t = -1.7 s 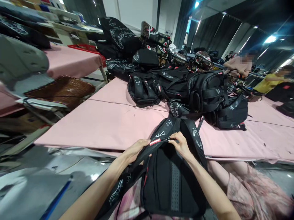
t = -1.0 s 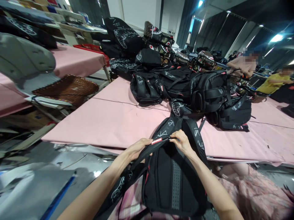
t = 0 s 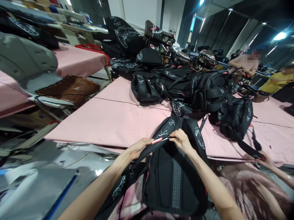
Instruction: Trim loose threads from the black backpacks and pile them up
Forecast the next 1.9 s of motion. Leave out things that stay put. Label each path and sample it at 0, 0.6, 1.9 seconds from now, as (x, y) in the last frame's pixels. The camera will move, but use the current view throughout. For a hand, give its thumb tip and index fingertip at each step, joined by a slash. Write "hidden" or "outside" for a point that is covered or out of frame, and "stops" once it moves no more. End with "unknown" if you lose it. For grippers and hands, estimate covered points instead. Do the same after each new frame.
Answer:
small black thread snips: (171, 137) (168, 140) (182, 158)
left hand: (157, 141)/(157, 145) (159, 141)/(158, 147) (179, 161)/(179, 153)
right hand: (170, 139)/(170, 138) (167, 142)/(167, 140) (185, 163)/(184, 160)

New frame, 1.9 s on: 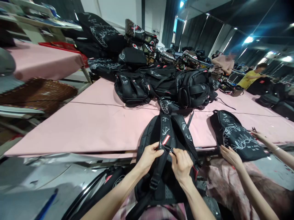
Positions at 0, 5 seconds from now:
black backpack with patterned straps: (164, 162) outside
small black thread snips: (169, 149) (171, 138)
left hand: (166, 152)/(167, 145) (122, 171)/(127, 166)
right hand: (172, 153)/(171, 150) (169, 137)/(170, 137)

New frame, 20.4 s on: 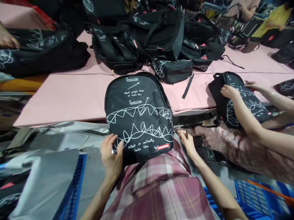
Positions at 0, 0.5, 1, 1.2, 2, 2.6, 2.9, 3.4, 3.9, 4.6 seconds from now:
black backpack with Success print: (139, 119) (140, 121) (142, 119) (143, 117) (143, 117) (143, 113) (144, 114) (144, 114) (145, 114) (149, 114)
small black thread snips: (187, 134) (175, 148) (191, 135) (196, 138) (190, 143) (186, 146) (187, 149) (186, 149) (190, 143) (190, 144)
left hand: (123, 141)/(120, 135) (116, 140)/(110, 133) (133, 149)/(124, 140) (151, 136)/(154, 132) (183, 136)/(180, 137) (182, 135)/(180, 137) (181, 135)/(180, 138) (183, 135)/(180, 137) (185, 134)/(188, 135) (179, 133)/(179, 138)
right hand: (181, 132)/(178, 131) (167, 151)/(171, 144) (185, 133)/(184, 134) (188, 135)/(187, 136) (189, 145)/(188, 142) (184, 147)/(183, 145) (186, 149)/(184, 148) (184, 148)/(183, 146) (190, 145)/(188, 143) (189, 145)/(188, 143)

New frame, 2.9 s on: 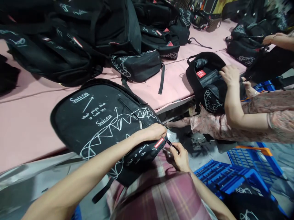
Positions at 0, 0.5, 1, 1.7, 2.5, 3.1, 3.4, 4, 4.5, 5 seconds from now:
black backpack with Success print: (110, 128) (111, 128) (111, 129) (113, 129) (114, 126) (114, 127) (115, 127) (113, 130) (113, 130) (116, 137)
small black thread snips: (173, 146) (171, 146) (174, 139) (174, 140) (173, 141) (172, 141) (172, 141) (170, 147) (173, 155) (176, 152)
left hand: (162, 135)/(162, 139) (164, 135)/(162, 138) (165, 133)/(170, 133) (157, 136)/(159, 140) (160, 148)/(160, 135) (160, 148)/(159, 136) (160, 148)/(159, 136) (158, 157)/(163, 154) (158, 157)/(160, 155) (165, 150)/(168, 146)
right hand: (171, 147)/(170, 145) (169, 147)/(169, 145) (174, 141)/(173, 140) (173, 142)/(173, 140) (172, 144)/(171, 141) (173, 143)/(170, 142) (173, 143)/(172, 142) (170, 146)/(167, 147) (167, 154)/(170, 157) (173, 152)/(174, 147)

